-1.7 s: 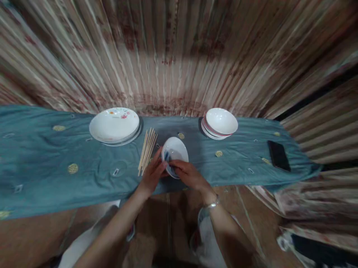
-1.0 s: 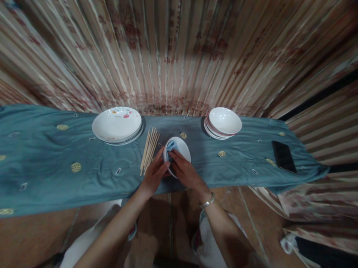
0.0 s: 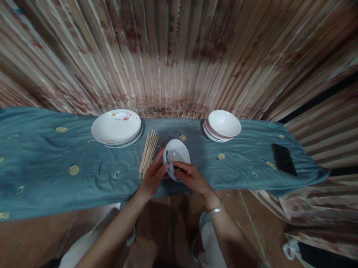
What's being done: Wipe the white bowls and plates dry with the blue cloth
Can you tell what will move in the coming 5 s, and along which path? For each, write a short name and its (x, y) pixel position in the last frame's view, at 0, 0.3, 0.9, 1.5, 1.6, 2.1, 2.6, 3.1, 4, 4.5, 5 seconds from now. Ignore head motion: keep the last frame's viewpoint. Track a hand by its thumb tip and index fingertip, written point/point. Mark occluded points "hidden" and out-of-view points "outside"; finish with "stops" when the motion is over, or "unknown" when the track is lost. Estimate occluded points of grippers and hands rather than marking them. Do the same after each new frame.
light blue cloth: (171, 167) (171, 157) (177, 146) (182, 153) (182, 155) (186, 163) (180, 177) (171, 175) (175, 150) (180, 152) (180, 164)
left hand: (170, 163)/(164, 149) (171, 164)/(165, 149) (172, 166)/(167, 149) (172, 167)/(166, 150) (172, 166)/(165, 150) (172, 165)/(166, 149) (172, 164)/(166, 149) (167, 162)/(166, 150) (175, 172)/(167, 151) stops
right hand: (172, 171)/(163, 166) (171, 165)/(165, 153) (179, 153)/(177, 140) (186, 159)/(182, 148) (187, 161)/(182, 150) (192, 168)/(184, 164) (185, 181)/(180, 182) (172, 180)/(169, 176) (174, 153)/(173, 151) (184, 154)/(181, 154) (187, 166)/(184, 169)

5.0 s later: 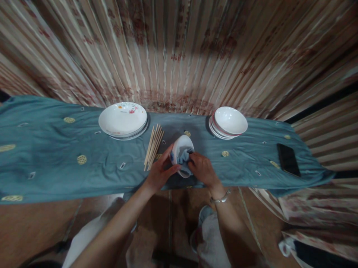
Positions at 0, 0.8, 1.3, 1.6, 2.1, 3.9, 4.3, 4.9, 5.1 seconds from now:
white bowl with red and blue print: (182, 156) (183, 155) (183, 155) (182, 155) (183, 152) (175, 150) (175, 151) stops
light blue cloth: (184, 159) (183, 167) (179, 150) (181, 152) (202, 148) (172, 148) (175, 149) (173, 155) (178, 153)
left hand: (181, 165)/(174, 145) (181, 165)/(173, 145) (180, 164)/(172, 144) (171, 158)/(173, 145) (179, 164)/(180, 150) (169, 155)/(167, 157) unknown
right hand: (191, 161)/(187, 164) (185, 169)/(178, 171) (179, 164)/(172, 155) (183, 162)/(177, 156) (201, 151)/(203, 149) (171, 155)/(169, 137) (180, 148)/(180, 131) (177, 151)/(176, 135) (185, 146)/(182, 132)

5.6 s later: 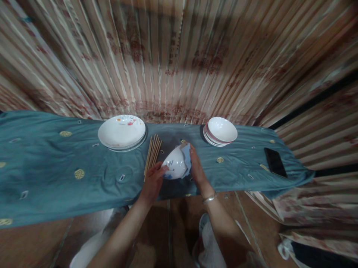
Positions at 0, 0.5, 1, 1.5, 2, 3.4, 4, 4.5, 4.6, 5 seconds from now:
light blue cloth: (186, 158) (190, 159) (193, 156) (187, 157) (178, 164) (185, 165) (185, 166) (190, 159) stops
left hand: (170, 167)/(168, 167) (170, 167)/(169, 168) (173, 167)/(174, 162) (169, 165)/(168, 155) (164, 161)/(167, 157) (159, 162)/(161, 163) (159, 160)/(161, 161) (170, 163)/(173, 162) (174, 164)/(176, 161) (176, 167)/(177, 161)
right hand: (191, 149)/(186, 143) (193, 150)/(184, 146) (198, 148)/(192, 143) (193, 150)/(189, 142) (183, 158)/(180, 144) (191, 157)/(185, 149) (190, 156)/(185, 148) (197, 151)/(192, 142) stops

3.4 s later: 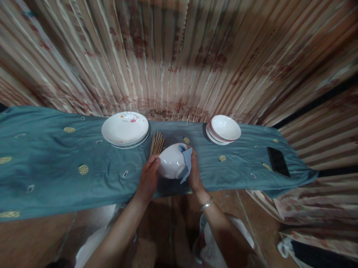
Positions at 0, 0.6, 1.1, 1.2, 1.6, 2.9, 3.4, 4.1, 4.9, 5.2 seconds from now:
white bowl with red and blue print: (173, 161) (174, 160) (180, 158) (182, 158) (184, 158) (182, 161) (182, 162) (181, 160) (188, 158) (185, 160)
light blue cloth: (187, 162) (188, 163) (193, 157) (195, 156) (194, 155) (180, 163) (188, 160) (193, 157) (197, 155) (193, 156)
left hand: (162, 158)/(164, 160) (162, 157)/(164, 158) (173, 160)/(175, 160) (176, 161)/(179, 158) (179, 164)/(180, 158) (175, 161)/(178, 161) (174, 161)/(177, 162) (171, 159)/(173, 160) (178, 161)/(182, 160) (175, 160)/(174, 151)
right hand: (193, 154)/(188, 147) (193, 154)/(188, 146) (200, 148)/(195, 140) (201, 147)/(196, 139) (200, 148)/(196, 139) (181, 164)/(178, 148) (194, 154)/(191, 142) unknown

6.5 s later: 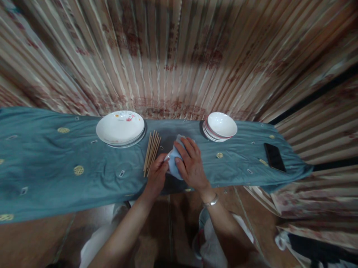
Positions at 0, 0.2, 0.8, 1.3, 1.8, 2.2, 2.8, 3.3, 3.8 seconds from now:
white bowl with red and blue print: (177, 160) (177, 160) (175, 157) (171, 155) (168, 155) (167, 155) (166, 155) (173, 152) (179, 155)
light blue cloth: (175, 160) (179, 159) (188, 158) (188, 161) (183, 166) (177, 169) (175, 160) (176, 154) (175, 155)
left hand: (171, 160)/(174, 161) (170, 158)/(174, 161) (167, 157)/(170, 158) (161, 155)/(164, 155) (158, 154)/(161, 152) (158, 154)/(159, 151) (158, 154)/(158, 153) (165, 156)/(164, 156) (167, 158)/(171, 157)
right hand: (176, 160)/(174, 143) (184, 154)/(180, 139) (193, 148)/(188, 141) (189, 153)/(184, 144) (185, 160)/(183, 150) (179, 167)/(183, 153) (173, 175)/(174, 160) (171, 173)/(162, 161) (170, 165)/(165, 150)

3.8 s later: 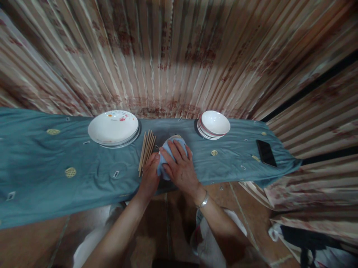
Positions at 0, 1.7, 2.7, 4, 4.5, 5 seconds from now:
white bowl with red and blue print: (173, 154) (163, 152) (158, 153) (162, 151) stops
light blue cloth: (169, 154) (176, 155) (169, 163) (169, 159) (172, 161) (172, 160)
left hand: (161, 157)/(165, 156) (152, 151)/(159, 151) (145, 149)/(151, 140) (151, 150)/(158, 144) (150, 149)/(157, 145) (153, 151)/(160, 146)
right hand: (164, 164)/(159, 150) (182, 152)/(181, 142) (169, 170)/(174, 152) (168, 167)/(173, 149) (170, 174)/(173, 154) (170, 173)/(173, 153)

